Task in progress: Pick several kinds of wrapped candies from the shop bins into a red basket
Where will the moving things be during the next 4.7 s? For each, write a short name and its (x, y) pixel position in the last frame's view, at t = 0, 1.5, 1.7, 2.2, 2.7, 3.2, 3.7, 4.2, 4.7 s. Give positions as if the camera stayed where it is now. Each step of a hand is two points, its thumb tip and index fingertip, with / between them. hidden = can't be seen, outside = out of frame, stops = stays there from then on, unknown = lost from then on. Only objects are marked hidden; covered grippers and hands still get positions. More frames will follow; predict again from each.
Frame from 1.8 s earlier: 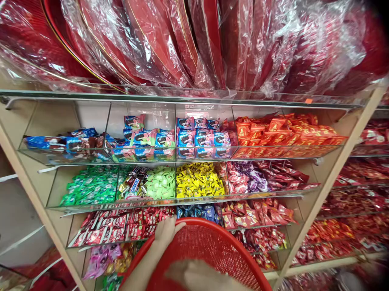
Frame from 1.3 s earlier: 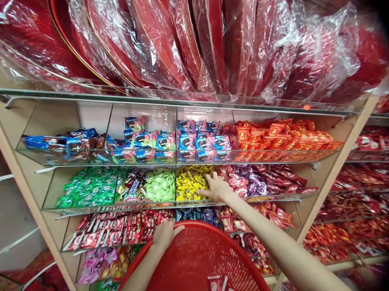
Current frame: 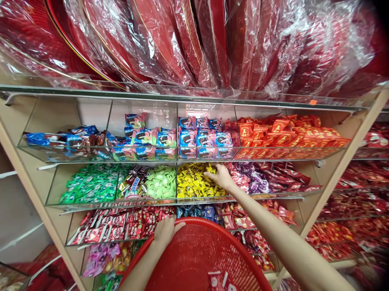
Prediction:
handful of yellow candies: hidden hidden hidden hidden hidden hidden (210, 178) (208, 179) (201, 179)

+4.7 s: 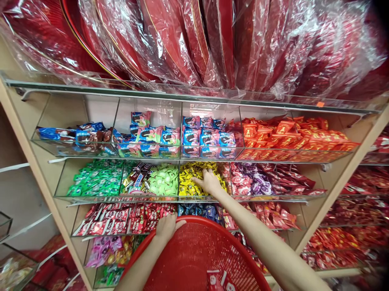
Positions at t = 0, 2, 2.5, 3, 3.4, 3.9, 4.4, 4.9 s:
red plastic basket: (196, 260) (197, 290) (197, 283) (196, 270) (196, 263) (196, 261) (196, 261) (197, 264)

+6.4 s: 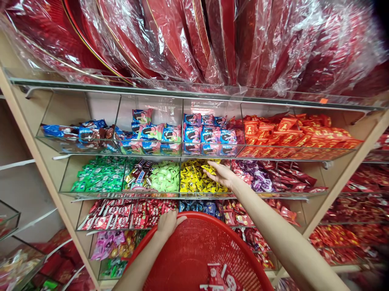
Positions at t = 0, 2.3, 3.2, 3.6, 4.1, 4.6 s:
red plastic basket: (198, 258) (194, 247) (195, 240) (194, 242) (194, 244) (196, 251)
handful of yellow candies: hidden hidden (187, 171) (189, 171) (195, 166) (205, 172)
right hand: (207, 162)/(208, 161) (182, 283)/(174, 274) (188, 184)/(182, 171) (187, 179)/(185, 175) (191, 166)/(193, 165) (206, 167)/(206, 166)

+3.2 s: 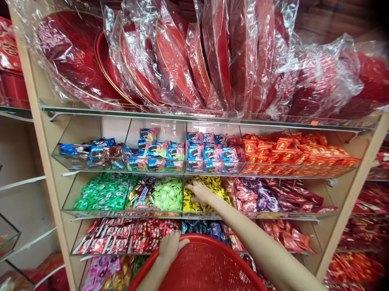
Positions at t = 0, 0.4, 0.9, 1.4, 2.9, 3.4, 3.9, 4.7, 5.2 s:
red plastic basket: (199, 268) (199, 270) (199, 273) (201, 283) outside outside outside (201, 284) (202, 285)
handful of yellow candies: (191, 188) (193, 188) (199, 183) (209, 190) hidden hidden hidden hidden hidden
right hand: (192, 201)/(185, 188) (191, 197)/(188, 192) (195, 183)/(196, 181) (210, 184)/(210, 183) unknown

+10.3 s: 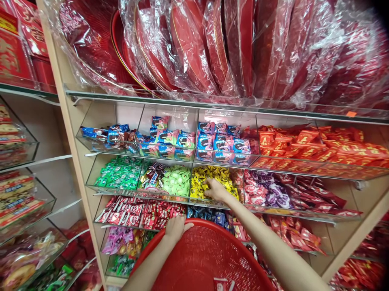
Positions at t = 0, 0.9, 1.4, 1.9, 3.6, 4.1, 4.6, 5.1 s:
red plastic basket: (202, 261) (204, 279) outside outside (222, 283) outside (229, 285) (216, 267)
handful of yellow candies: (208, 186) (218, 197) outside outside hidden hidden hidden hidden
left hand: (193, 222)/(185, 221) (195, 223)/(185, 221) (194, 223)/(183, 220) (191, 220)/(181, 218) (214, 235)/(202, 229) (214, 239)/(204, 235) (217, 230)/(206, 228) (205, 216)/(195, 215)
right hand: (205, 193)/(204, 184) (214, 203)/(212, 191) outside outside unknown

